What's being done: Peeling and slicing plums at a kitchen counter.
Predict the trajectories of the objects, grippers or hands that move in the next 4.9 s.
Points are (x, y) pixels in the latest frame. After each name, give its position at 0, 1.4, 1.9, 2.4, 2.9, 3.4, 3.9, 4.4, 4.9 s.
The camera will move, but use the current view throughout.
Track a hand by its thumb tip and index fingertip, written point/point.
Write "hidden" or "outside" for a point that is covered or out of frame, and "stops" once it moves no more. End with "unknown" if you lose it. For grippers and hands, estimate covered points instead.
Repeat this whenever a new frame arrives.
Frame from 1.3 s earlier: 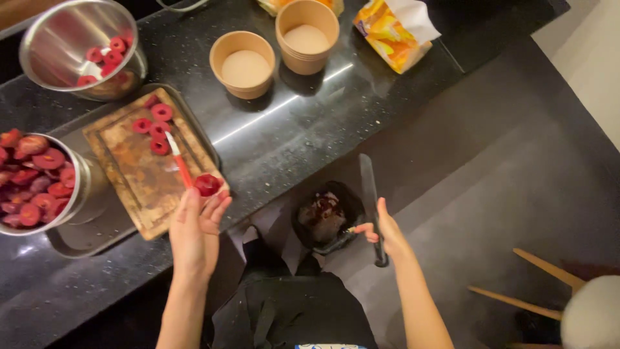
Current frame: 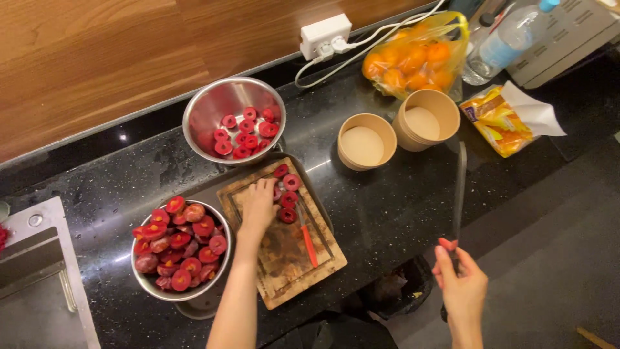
large black-handled knife: (457, 223) (543, 298) (541, 307) (516, 299) (538, 322) (516, 322) (512, 318) (518, 318) (513, 313)
red plum half: (276, 192) (523, 280) (525, 286) (534, 300) (542, 296) (544, 309) (541, 303) (545, 305) (556, 320)
left hand: (272, 202)/(273, 182) (531, 297)/(529, 281) (533, 306)/(531, 280) (544, 317)/(551, 302) (549, 330)/(552, 286) outside/(559, 306) (543, 333)/(555, 295) (538, 348)/(559, 298) outside/(565, 307)
right hand: (441, 249)/(442, 241) outside/(595, 310) outside/(585, 310) outside/(559, 309) outside/(618, 323) outside/(582, 321) outside/(593, 328) outside/(596, 324) outside/(582, 322)

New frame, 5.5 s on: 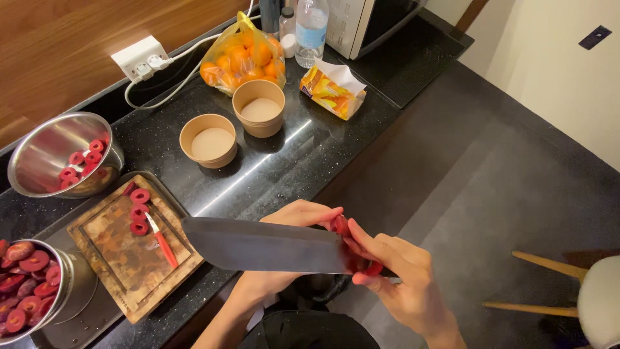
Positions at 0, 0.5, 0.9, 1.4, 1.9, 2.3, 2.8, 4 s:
large black-handled knife: (289, 249) (293, 247) (301, 229) (294, 242) (295, 246) (293, 235) (303, 236) (302, 214)
red plum half: (338, 226) (340, 230) (344, 218) (343, 225) (344, 232) (343, 220) stops
left hand: (331, 249)/(337, 211) (326, 270)/(341, 215) (336, 258)/(341, 212) (337, 259)/(340, 213) (335, 261)/(338, 220) (334, 252)/(327, 184) (330, 216)/(340, 202) (338, 242)/(343, 212)
right hand: (351, 284)/(355, 223) (365, 284)/(356, 225) (366, 270)/(358, 223) (354, 282)/(358, 222) (359, 284)/(357, 227) (352, 274)/(355, 221) (344, 269)/(355, 218) (358, 257)/(357, 213)

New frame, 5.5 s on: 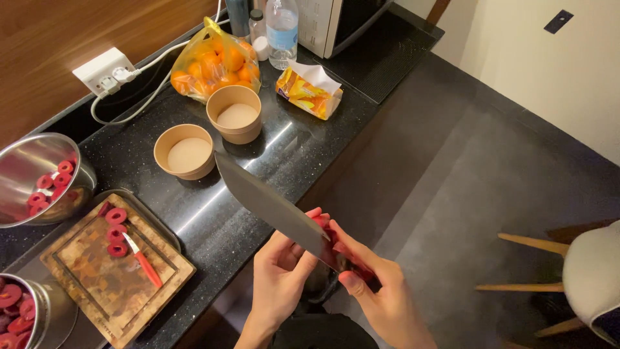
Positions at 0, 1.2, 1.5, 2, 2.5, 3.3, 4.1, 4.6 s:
large black-handled knife: (293, 221) (293, 245) (301, 231) (332, 213) (328, 241) (281, 189) (243, 194) (214, 220)
red plum half: (322, 225) (331, 232) (337, 230) (337, 236) (276, 245) hidden hidden hidden
red plum half: (116, 233) (116, 233) (116, 233) (116, 233) (116, 233) (116, 233) (77, 234) (223, 202)
left hand: (318, 248)/(319, 219) (325, 248)/(329, 217) (330, 257)/(333, 228) (336, 252)/(331, 224) (261, 253)/(272, 233) (92, 208)/(76, 200) (119, 233)/(111, 234) (236, 204)/(248, 193)
right hand: (343, 276)/(341, 229) (340, 284)/(347, 233) (353, 283)/(354, 233) (357, 258)/(346, 229) (335, 241)/(332, 237) (279, 216)/(296, 188) (246, 224)/(259, 195) (255, 247)/(258, 204)

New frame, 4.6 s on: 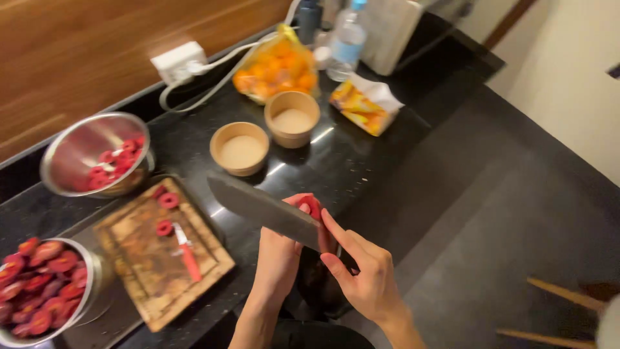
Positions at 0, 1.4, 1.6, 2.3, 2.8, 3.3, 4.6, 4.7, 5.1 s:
large black-handled knife: (286, 219) (358, 225) (343, 243) (353, 241) (338, 255) (348, 249) (347, 249) (352, 243) (343, 247)
red plum half: (310, 206) (408, 224) (400, 232) (403, 246) (400, 240) (401, 244) (408, 250) (415, 253) (406, 240)
left hand: (304, 207)/(312, 197) (387, 256)/(381, 212) (383, 256)/(373, 211) (372, 276)/(379, 236) (381, 264)/(383, 224) (371, 273)/(380, 228) (376, 277)/(395, 236) (379, 279)/(396, 237) (385, 267)/(390, 226)
right hand: (322, 251)/(329, 210) (403, 276)/(403, 229) (395, 284)/(405, 236) (412, 295)/(396, 245) (397, 295)/(406, 245) (409, 295)/(401, 239) (407, 296)/(404, 246) (406, 299)/(398, 249) (410, 285)/(410, 242)

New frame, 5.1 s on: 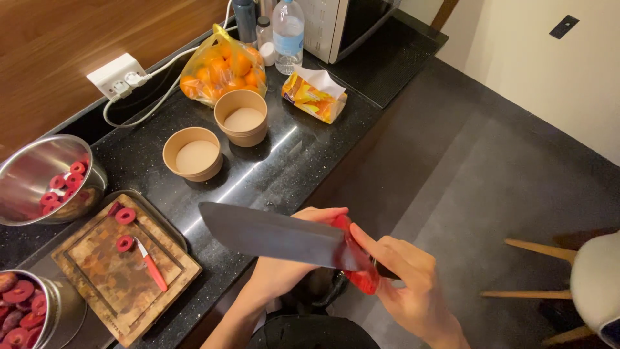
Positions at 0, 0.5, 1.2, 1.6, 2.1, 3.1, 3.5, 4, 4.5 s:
large black-handled knife: (295, 240) (309, 240) (297, 247) (301, 231) (307, 227) (304, 231) (305, 241) (312, 231) (305, 247)
left hand: (337, 254)/(341, 213) (333, 261)/(339, 222) (340, 257)/(342, 212) (342, 257)/(336, 213) (337, 258)/(340, 243) (337, 256)/(338, 217) (333, 239)/(342, 214) (336, 255)/(340, 227) (332, 233)/(347, 220)
right hand: (365, 268)/(358, 226) (374, 280)/(360, 235) (359, 281)/(361, 222) (357, 269)/(359, 222) (366, 267)/(360, 224) (357, 271)/(359, 222) (354, 270)/(357, 226) (362, 268)/(360, 224) (362, 275)/(354, 230)

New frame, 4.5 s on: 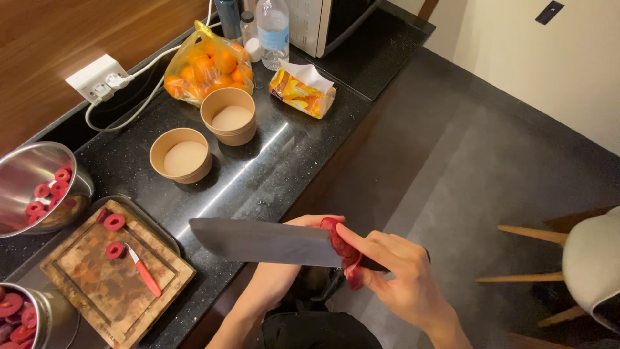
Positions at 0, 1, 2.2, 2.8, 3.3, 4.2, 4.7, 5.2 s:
large black-handled knife: (294, 245) (296, 242) (330, 212) (331, 215) (282, 174) (187, 204) (183, 217) (279, 236)
red plum half: (330, 227) (333, 220) (354, 224) (220, 257) (28, 209) hidden hidden hidden
red plum half: (115, 251) (115, 251) (115, 251) (115, 251) (115, 251) (124, 227) (199, 206) (304, 228)
left hand: (322, 230)/(338, 216) (327, 247)/(323, 200) (349, 247)/(340, 227) (217, 267)/(213, 248) (48, 207)/(28, 207) (149, 233)/(136, 224) (225, 232)/(217, 200) (309, 256)/(297, 220)
right hand: (354, 271)/(343, 227) (356, 269)/(345, 225) (368, 261)/(367, 224) (357, 252)/(336, 221) (292, 211)/(301, 178) (199, 224)/(203, 200) (225, 249)/(230, 207) (328, 269)/(320, 232)

